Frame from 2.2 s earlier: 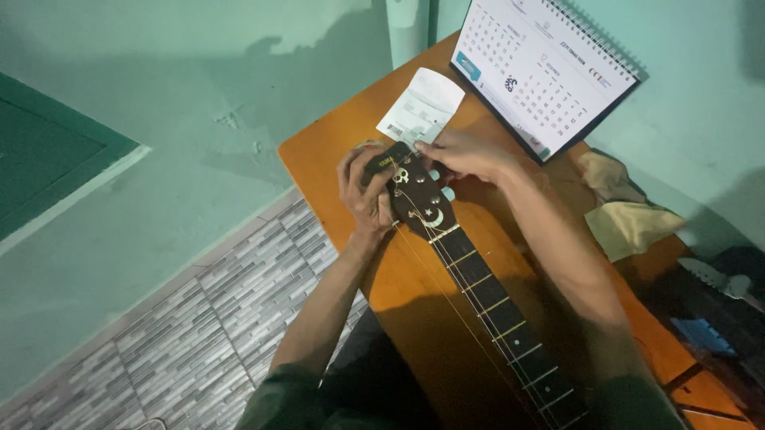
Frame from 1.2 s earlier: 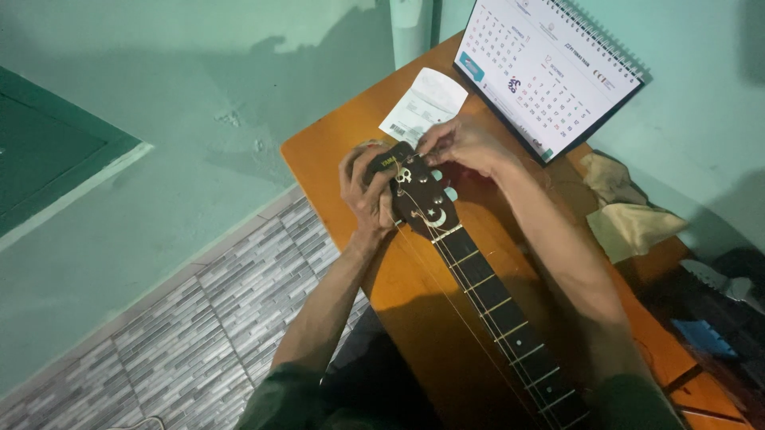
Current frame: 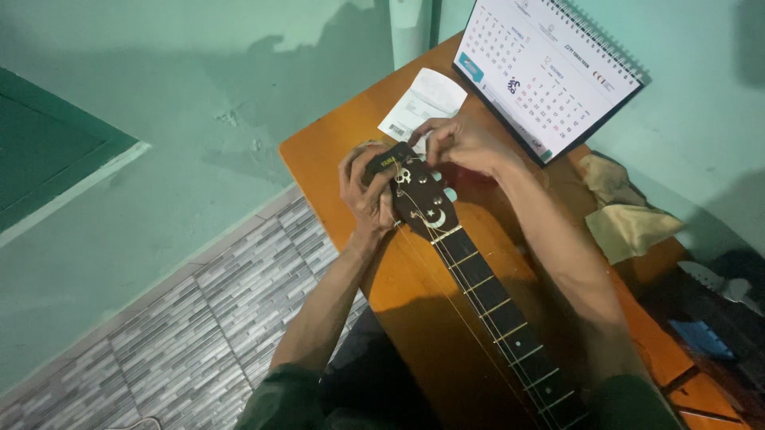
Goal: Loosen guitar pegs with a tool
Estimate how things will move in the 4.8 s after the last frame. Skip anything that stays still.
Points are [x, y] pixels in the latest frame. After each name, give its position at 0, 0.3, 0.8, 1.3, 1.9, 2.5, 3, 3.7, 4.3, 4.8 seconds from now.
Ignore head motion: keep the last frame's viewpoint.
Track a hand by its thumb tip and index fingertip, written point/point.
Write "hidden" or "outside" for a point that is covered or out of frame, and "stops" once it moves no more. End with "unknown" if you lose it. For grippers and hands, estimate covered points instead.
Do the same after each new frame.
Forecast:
right hand: [425, 166]/[425, 167] [413, 160]/[417, 155] [414, 160]/[420, 157] [421, 144]/[420, 159] [419, 162]/[422, 156] [426, 149]/[411, 112] [422, 159]/[425, 155] [416, 140]/[420, 145] [427, 159]/[424, 155] [420, 168]/[424, 176]

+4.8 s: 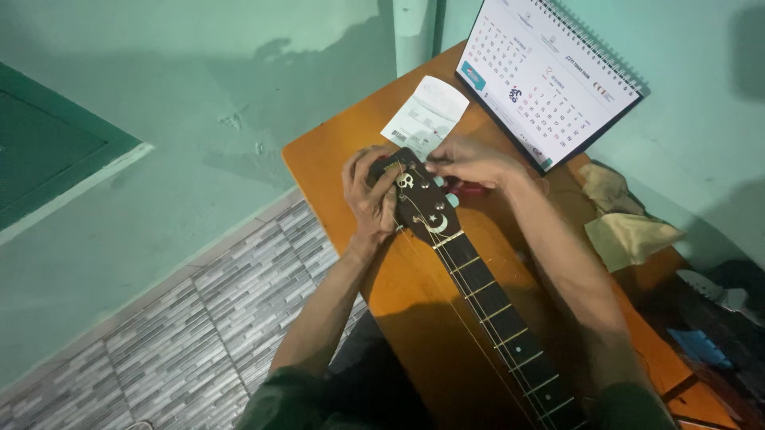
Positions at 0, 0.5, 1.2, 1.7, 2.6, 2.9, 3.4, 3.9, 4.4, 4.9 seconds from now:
left hand: [391, 189]/[404, 168] [389, 190]/[402, 170] [389, 190]/[402, 169] [389, 190]/[401, 169] [390, 190]/[401, 169] [391, 190]/[395, 178] [388, 188]/[385, 183] [389, 186]/[389, 184] [390, 186]/[391, 185] [393, 190]/[394, 187]
right hand: [421, 173]/[425, 181] [436, 165]/[424, 164] [428, 173]/[423, 171] [431, 152]/[428, 158] [433, 159]/[427, 165] [424, 170]/[421, 160] [428, 170]/[421, 158] [423, 166]/[422, 170] [424, 155]/[432, 176] [404, 171]/[409, 167]

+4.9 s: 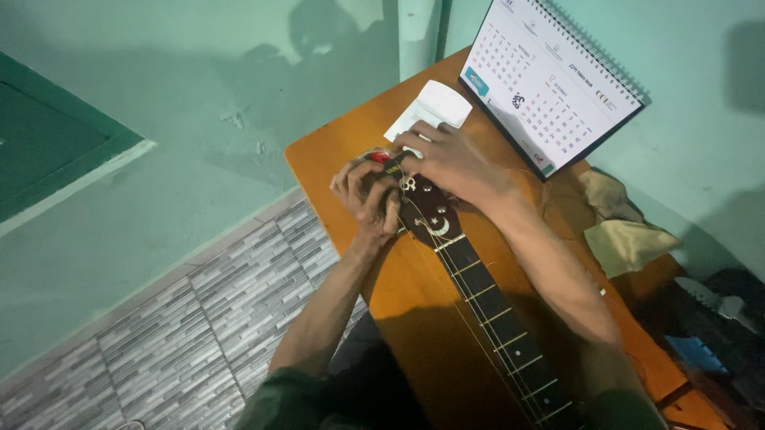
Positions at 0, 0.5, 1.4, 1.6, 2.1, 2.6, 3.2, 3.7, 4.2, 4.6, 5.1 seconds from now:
right hand: [405, 171]/[411, 168] [417, 166]/[399, 163] [419, 166]/[421, 172] [422, 178]/[420, 164] [416, 155]/[425, 156] [432, 182]/[425, 165] [420, 152]/[427, 168] [428, 171]/[425, 168] [426, 180]/[427, 174] [422, 171]/[424, 170] [425, 163]/[429, 174]

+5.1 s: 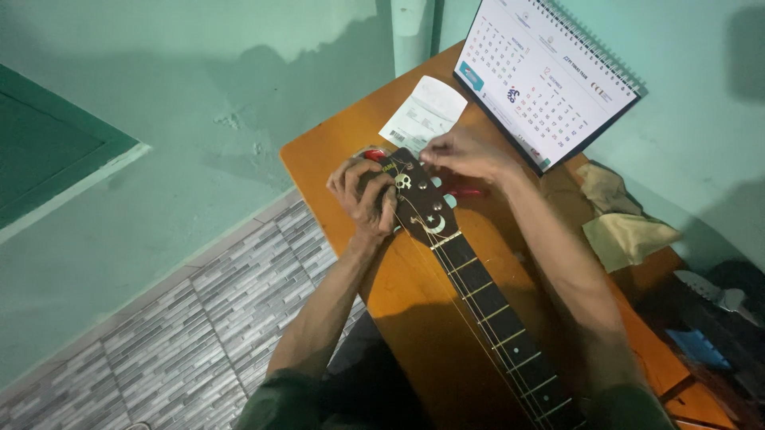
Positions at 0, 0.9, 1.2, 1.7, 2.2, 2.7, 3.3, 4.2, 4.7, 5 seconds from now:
bronze guitar string: [428, 235] [429, 236] [428, 236] [429, 227] [420, 217] stops
left hand: [391, 188]/[392, 184] [391, 191]/[391, 183] [390, 188]/[392, 182] [403, 173]/[401, 172] [394, 167]/[392, 162] [394, 166]/[390, 163] [400, 158]/[396, 161] [395, 188]/[395, 143] [388, 196]/[394, 155] [383, 198]/[401, 153]
right hand: [421, 156]/[425, 167] [419, 163]/[422, 167] [425, 175]/[422, 161] [415, 147]/[405, 143] [419, 132]/[407, 128] [419, 189]/[407, 176] [420, 223]/[432, 215] [433, 154]/[416, 132] [419, 134]/[417, 130] [413, 142]/[412, 144]

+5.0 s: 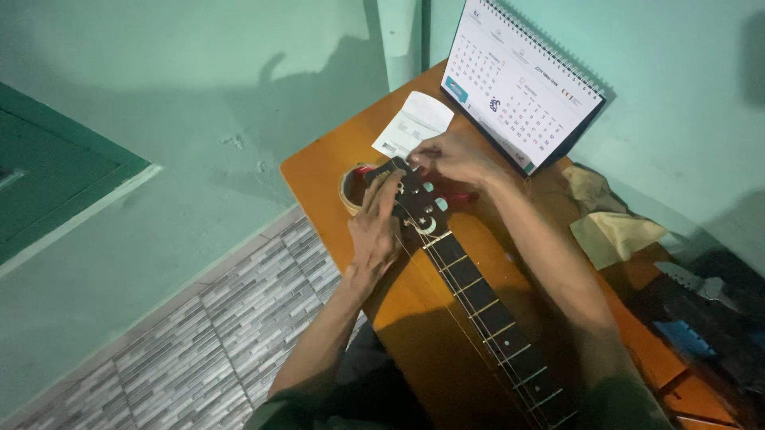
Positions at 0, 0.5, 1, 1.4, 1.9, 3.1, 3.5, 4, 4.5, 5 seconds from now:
left hand: [384, 215]/[399, 171] [386, 216]/[397, 179] [379, 209]/[396, 178] [378, 212]/[387, 192] [383, 211]/[389, 196] [382, 212]/[387, 203] stops
right hand: [411, 160]/[411, 162] [406, 158]/[416, 175] [414, 177]/[413, 168] [409, 162]/[416, 169] [421, 142]/[425, 177] [415, 171]/[414, 170] [413, 155]/[420, 168] [415, 181]/[413, 171] [409, 178]/[414, 169] [424, 176]/[412, 166]

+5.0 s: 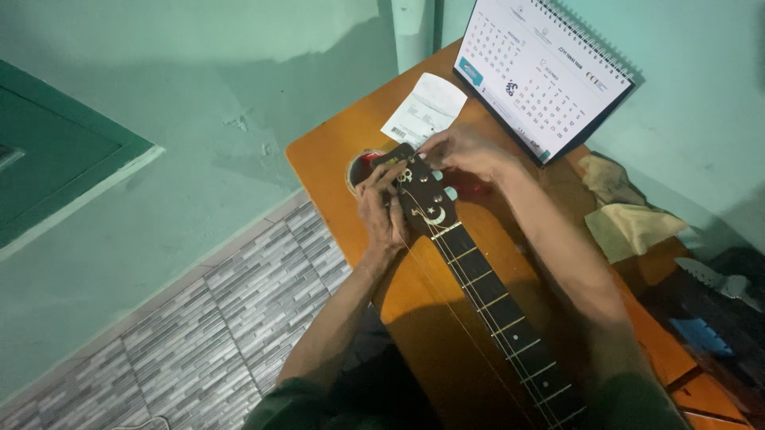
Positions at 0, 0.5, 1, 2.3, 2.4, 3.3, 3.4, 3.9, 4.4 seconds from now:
left hand: [391, 200]/[398, 193] [391, 198]/[398, 192] [402, 177]/[388, 189] [460, 230]/[400, 132] [466, 231]/[402, 128] [464, 235]/[414, 139] [459, 238]/[412, 147] [455, 250]/[434, 169] [455, 238]/[411, 192]
right hand: [435, 164]/[421, 154] [420, 150]/[425, 160] [419, 166]/[421, 152] [425, 161]/[416, 149] [428, 165]/[419, 150] [427, 165]/[422, 154] [427, 153]/[427, 155] [423, 171]/[418, 154] [422, 160]/[417, 154]

